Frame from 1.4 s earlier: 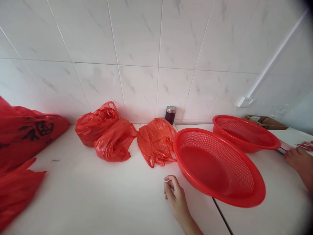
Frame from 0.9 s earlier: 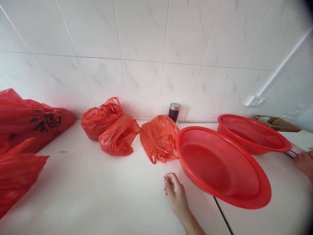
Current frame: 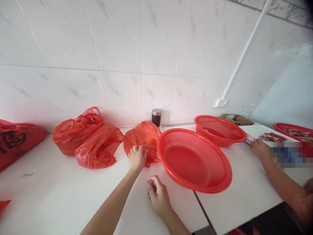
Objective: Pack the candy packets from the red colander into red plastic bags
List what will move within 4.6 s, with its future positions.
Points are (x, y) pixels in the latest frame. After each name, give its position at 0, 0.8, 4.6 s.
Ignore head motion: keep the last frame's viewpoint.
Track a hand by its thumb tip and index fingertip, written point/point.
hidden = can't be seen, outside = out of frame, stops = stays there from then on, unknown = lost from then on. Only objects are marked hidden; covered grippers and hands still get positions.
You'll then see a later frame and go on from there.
red plastic bag: hidden (141, 142) (154, 214)
left hand: (147, 152)/(144, 148) (135, 142)/(134, 142) (134, 198)/(127, 180)
right hand: (149, 185)/(148, 185) (149, 187)/(147, 187) (162, 192)/(154, 185)

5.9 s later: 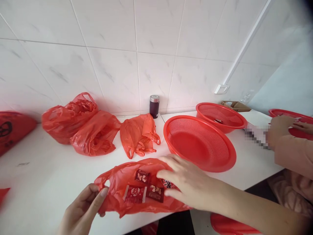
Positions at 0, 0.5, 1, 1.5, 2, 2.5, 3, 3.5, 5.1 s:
red plastic bag: (139, 188) (125, 195) (133, 224) (128, 200) (133, 191) (135, 187) (133, 190) (130, 191) (135, 185)
handful of candy packets: (148, 187) (172, 187) hidden hidden hidden hidden hidden hidden hidden
right hand: (167, 191)/(160, 182) (198, 143)/(189, 126) (113, 175)/(100, 173) (141, 179)/(139, 172) (142, 151)/(136, 145) (131, 168)/(134, 171) (134, 146)/(134, 155) (142, 153)/(140, 157) (154, 149)/(150, 151)

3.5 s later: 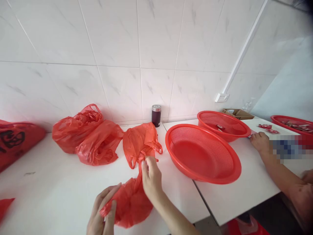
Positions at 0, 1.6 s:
red plastic bag: (131, 202) (136, 196)
left hand: (116, 199)/(121, 185) (98, 205)/(104, 207)
right hand: (145, 163)/(142, 167) (156, 159)/(152, 161)

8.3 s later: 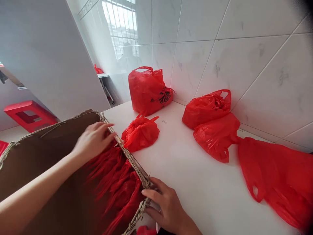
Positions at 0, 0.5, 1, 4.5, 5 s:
red plastic bag: (143, 134) (130, 124) (100, 217) hidden hidden
left hand: (123, 132)/(122, 125) (114, 122)/(120, 119) (113, 191)/(116, 209) unknown
right hand: (145, 210)/(142, 193) (148, 205)/(143, 194) (149, 205)/(142, 194) (153, 197)/(144, 187) (149, 204)/(145, 183)

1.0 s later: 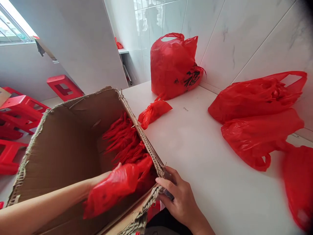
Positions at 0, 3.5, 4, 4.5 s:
right hand: (162, 191)/(157, 180) (167, 185)/(159, 174) (162, 191)/(161, 171) outside

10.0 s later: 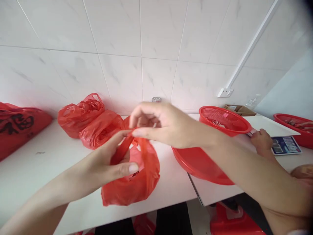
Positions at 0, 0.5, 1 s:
red plastic bag: (132, 176) (121, 177) (133, 178)
left hand: (132, 163)/(131, 148) (124, 145)/(127, 159) (115, 152)/(126, 145)
right hand: (137, 132)/(135, 131) (128, 167)/(126, 162) (127, 149)/(123, 147)

